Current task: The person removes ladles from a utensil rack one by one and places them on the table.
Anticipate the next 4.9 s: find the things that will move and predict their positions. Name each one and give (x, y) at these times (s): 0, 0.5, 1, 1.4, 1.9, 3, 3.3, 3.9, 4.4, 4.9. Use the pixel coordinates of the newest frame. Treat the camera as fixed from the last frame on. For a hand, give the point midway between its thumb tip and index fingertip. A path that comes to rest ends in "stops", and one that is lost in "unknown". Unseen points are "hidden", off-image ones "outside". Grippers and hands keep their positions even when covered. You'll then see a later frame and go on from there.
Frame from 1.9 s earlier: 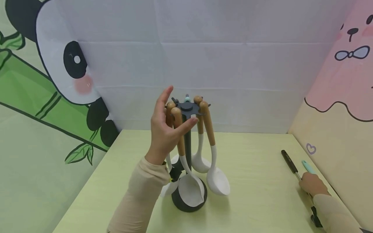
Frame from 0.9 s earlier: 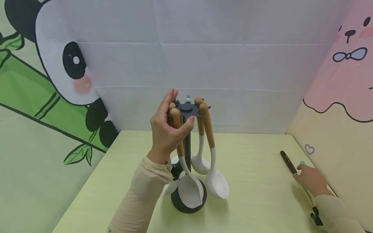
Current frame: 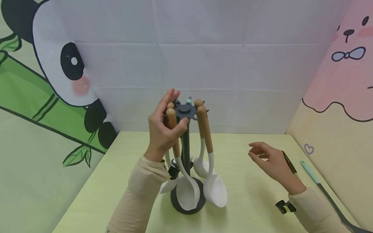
white ladle with wooden handle: (211, 158) (211, 158) (211, 158) (211, 162) (211, 161) (211, 157) (214, 157) (221, 157) (229, 155) (239, 155)
right hand: (243, 150) (229, 150) (211, 159) (200, 168) (200, 170) (202, 166) (205, 167) (210, 165) (217, 164) (228, 165)

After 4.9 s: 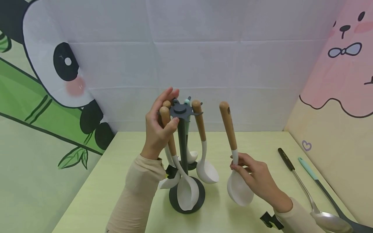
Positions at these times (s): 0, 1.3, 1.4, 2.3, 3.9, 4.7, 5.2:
white ladle with wooden handle: (235, 155) (262, 154) (264, 155) (274, 156) (279, 169) (282, 174) (281, 177)
right hand: (226, 164) (254, 161) (255, 161) (265, 161) (272, 175) (275, 180) unknown

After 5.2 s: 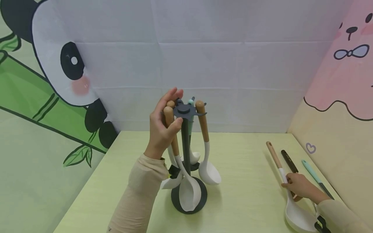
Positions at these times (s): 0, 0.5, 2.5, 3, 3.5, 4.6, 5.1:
white ladle with wooden handle: (284, 179) (283, 181) (283, 184) (280, 191) stops

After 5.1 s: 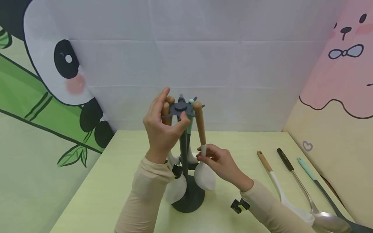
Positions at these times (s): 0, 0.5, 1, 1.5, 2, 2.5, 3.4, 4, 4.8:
deep white ladle with wooden handle: (203, 150) (202, 153) (202, 153) (199, 152) (199, 151) (200, 151) (209, 147) (219, 142) (235, 142)
dark gray rotating utensil rack: (184, 153) (182, 157) (181, 157) (177, 157) (178, 158) (177, 158) (181, 154) stops
right hand: (193, 156) (192, 159) (193, 160) (190, 159) (191, 158) (192, 158) (200, 154) (209, 150) (225, 151)

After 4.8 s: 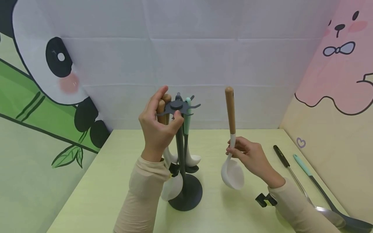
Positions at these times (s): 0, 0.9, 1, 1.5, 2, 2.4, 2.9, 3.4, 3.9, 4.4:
deep white ladle with wooden handle: (233, 140) (246, 145) (247, 146) (250, 148) (252, 150) (254, 152) (256, 155) (254, 161) (252, 167) (251, 171)
right hand: (222, 148) (236, 153) (237, 153) (242, 155) (243, 156) (245, 158) (247, 161) (244, 164) (243, 171) (242, 171)

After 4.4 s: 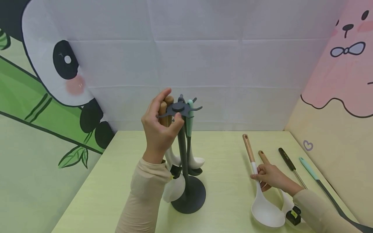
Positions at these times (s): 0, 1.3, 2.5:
deep white ladle with wooden handle: (256, 174) (255, 180) (254, 182)
right hand: (246, 174) (247, 182) (247, 183)

